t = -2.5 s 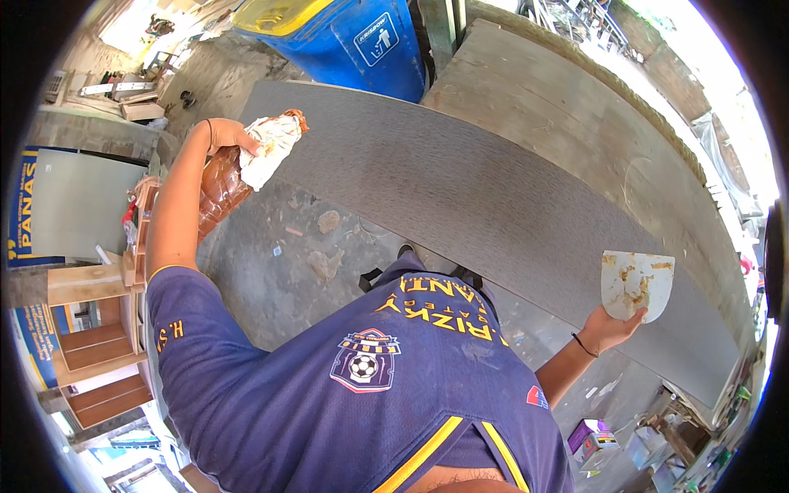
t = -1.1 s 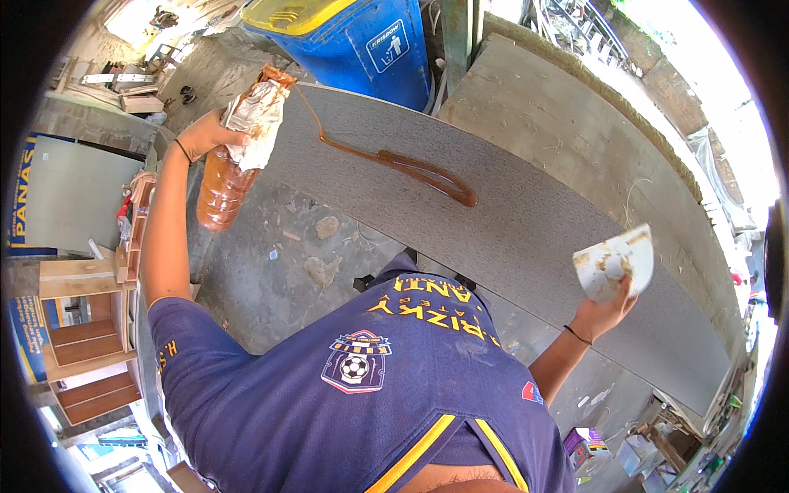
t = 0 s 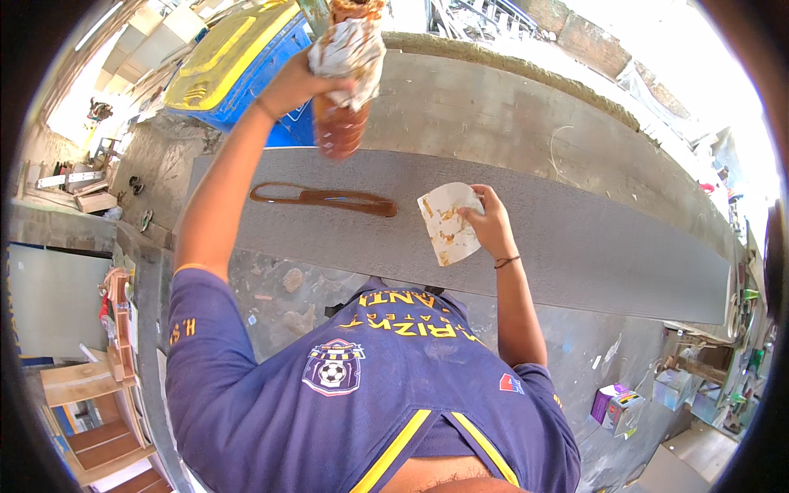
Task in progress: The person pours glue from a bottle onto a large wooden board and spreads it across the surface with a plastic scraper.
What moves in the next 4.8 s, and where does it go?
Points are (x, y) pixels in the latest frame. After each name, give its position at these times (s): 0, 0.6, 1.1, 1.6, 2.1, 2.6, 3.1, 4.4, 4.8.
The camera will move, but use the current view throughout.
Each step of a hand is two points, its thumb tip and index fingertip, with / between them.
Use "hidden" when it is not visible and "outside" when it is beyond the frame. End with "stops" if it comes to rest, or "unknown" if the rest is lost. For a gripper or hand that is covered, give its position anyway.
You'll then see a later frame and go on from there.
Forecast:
plastic bottle of brown glue with white wrapping: (345, 76) (429, 67) (402, 82) stops
white plastic scraper: (451, 222) (472, 221) (466, 214) (416, 198) (331, 199) (319, 209) (334, 209) (202, 190) (193, 181)
left hand: (352, 86)/(348, 54) (451, 78)/(410, 52) (396, 97)/(346, 69) (219, 248)/(225, 256) (231, 245)/(230, 261) (232, 246)/(232, 263) (230, 246)/(229, 264) (218, 238)/(223, 245) (212, 236)/(217, 242)
right hand: (462, 211)/(470, 191) (491, 227)/(497, 213) (488, 218)/(492, 204) (431, 202)/(441, 183) (339, 202)/(351, 186) (338, 200)/(329, 194) (339, 195)/(331, 189) (201, 183)/(194, 179) (191, 177)/(187, 164)

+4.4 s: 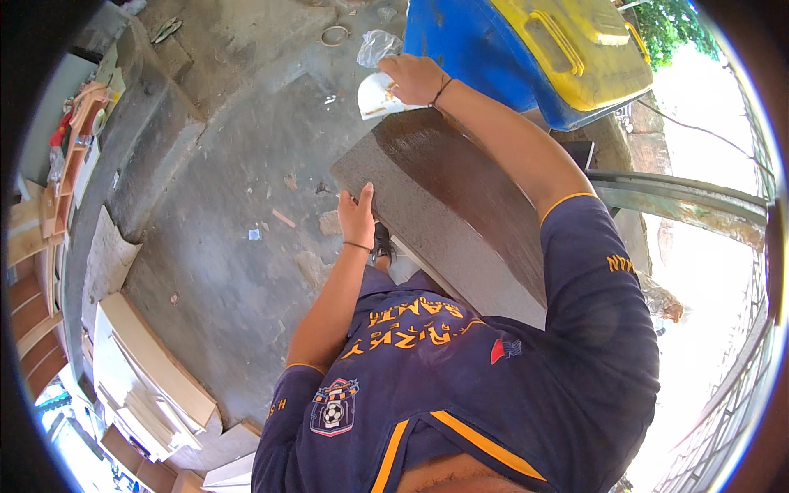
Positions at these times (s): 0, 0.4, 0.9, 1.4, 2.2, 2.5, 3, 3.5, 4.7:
white plastic scraper: (385, 96) (423, 101) (461, 197) (478, 215) (508, 234) (496, 237) (466, 120) (478, 76) (509, 128)
left hand: (367, 184)/(364, 195) (367, 182)/(362, 189) (333, 160)/(320, 156) (335, 163)/(311, 152) (391, 179)/(376, 185) (391, 183)/(375, 185) stops
right hand: (390, 85)/(383, 68) (429, 96)/(429, 63) (473, 199)/(486, 176) (486, 220)/(502, 199) (519, 239)/(531, 218) (509, 233)/(513, 215) (480, 118)/(485, 100) (492, 81)/(502, 69) (521, 134)/(530, 125)

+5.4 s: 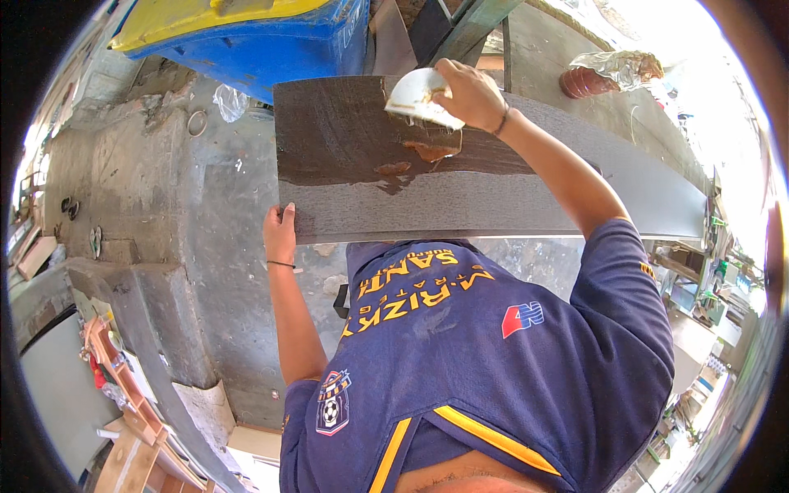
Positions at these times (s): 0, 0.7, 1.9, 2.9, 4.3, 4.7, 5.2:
white plastic scraper: (422, 100) (425, 40) (474, 45) (516, 66) (578, 103) (594, 159) (613, 177)
left hand: (290, 204)/(290, 209) (289, 206)/(285, 211) (259, 212)/(251, 217) (250, 211)/(237, 215) (347, 202)/(300, 210) (383, 207)/(340, 238) (377, 206)/(337, 239)
right hand: (434, 103)/(438, 81) (437, 43)/(447, 25) (487, 49)/(494, 33) (528, 71)/(531, 59) (590, 108)/(593, 98) (603, 155)/(604, 145) (622, 168)/(623, 158)

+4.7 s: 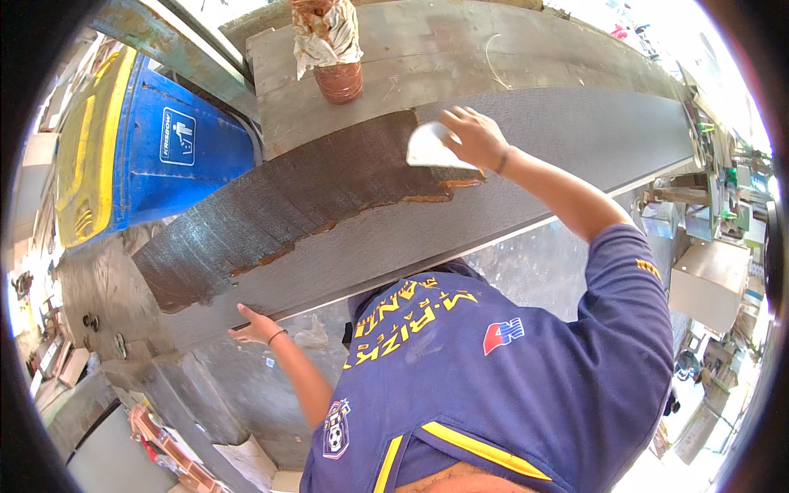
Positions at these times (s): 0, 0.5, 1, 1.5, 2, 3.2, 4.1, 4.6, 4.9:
white plastic scraper: (436, 147) (483, 153) (484, 78) (479, 53) (416, 118) (294, 232) (286, 243) (185, 264) (169, 311)
left hand: (238, 304)/(229, 332) (236, 305)/(229, 333) (234, 307)/(228, 333) (233, 302)/(227, 329) (235, 301)/(238, 325) (239, 309)/(245, 310) (237, 312)/(249, 317) (243, 308)/(257, 312) (250, 303)/(263, 305)
right hand: (448, 134)/(445, 120) (492, 133)/(489, 118) (502, 76)/(504, 58) (492, 52)/(498, 43) (432, 114)/(446, 95) (315, 236)/(311, 211) (306, 262)/(288, 242) (198, 282)/(194, 261) (181, 318)/(173, 305)

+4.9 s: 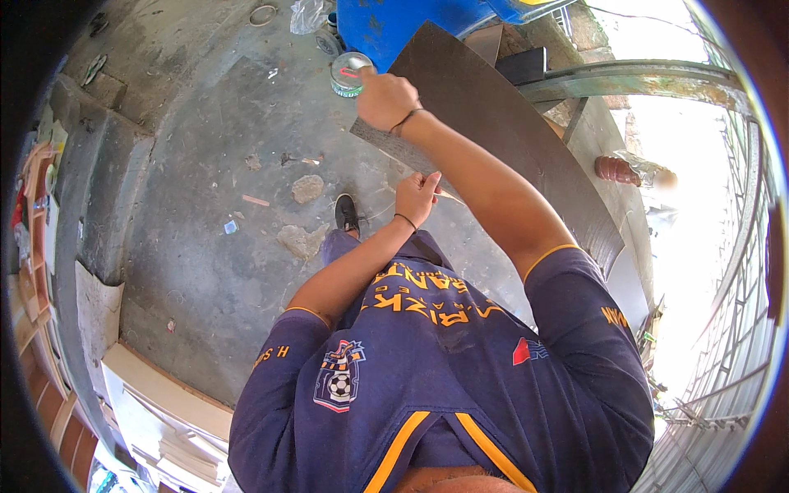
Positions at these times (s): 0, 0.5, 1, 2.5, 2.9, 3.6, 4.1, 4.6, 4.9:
white plastic scraper: (357, 75) (407, 77) (445, 108) (475, 175) (442, 234) (526, 203) (506, 247) (502, 265) (580, 224)
left hand: (438, 176)/(434, 188) (442, 177)/(443, 195) (457, 192)/(455, 204) (494, 216)/(488, 217) (514, 232)/(512, 232) (530, 237)/(526, 240) (544, 244)/(536, 241) (536, 251)/(529, 241) (558, 263)/(553, 270)
right hand: (366, 98)/(368, 79) (417, 123)/(409, 94) (455, 139)/(450, 120) (497, 207)/(483, 184) (473, 243)/(457, 228) (543, 230)/(535, 210) (531, 261)/(518, 243) (530, 267)/(517, 255) (580, 238)/(576, 227)

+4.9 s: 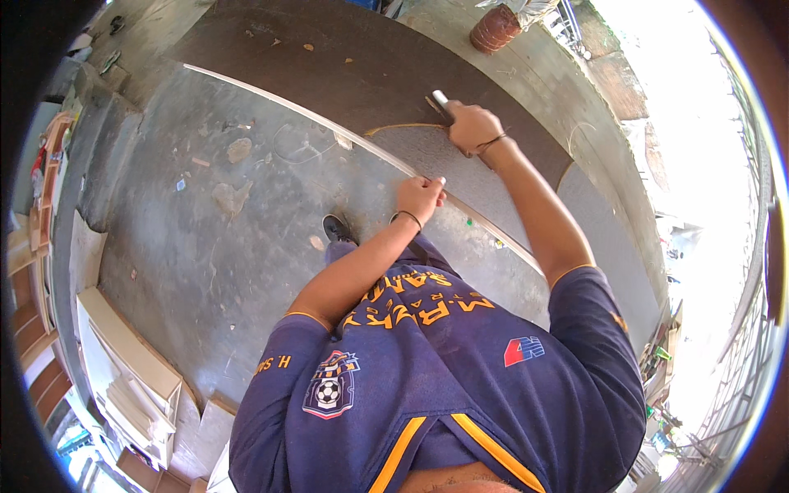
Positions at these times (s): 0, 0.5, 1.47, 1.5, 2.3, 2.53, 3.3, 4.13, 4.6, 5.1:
white plastic scraper: (443, 104) (470, 122) (396, 209) (409, 190) (542, 183) (452, 236) (480, 272) (600, 264) (604, 255) (517, 164)
left hand: (440, 179)/(437, 193) (455, 194)/(455, 206) (479, 220)/(477, 227) (480, 221)/(479, 228) (349, 305)/(350, 304) (338, 350)/(341, 352) (430, 310)/(427, 312) (547, 263)/(540, 276) (541, 272)/(534, 279) (364, 336)/(360, 335)
right hand: (448, 123)/(444, 113) (476, 142)/(465, 125) (429, 225)/(408, 207) (449, 213)/(430, 192) (544, 200)/(536, 181) (490, 245)/(469, 229) (515, 279)/(494, 263) (607, 285)/(604, 268) (605, 273)/(603, 254) (531, 179)/(520, 159)

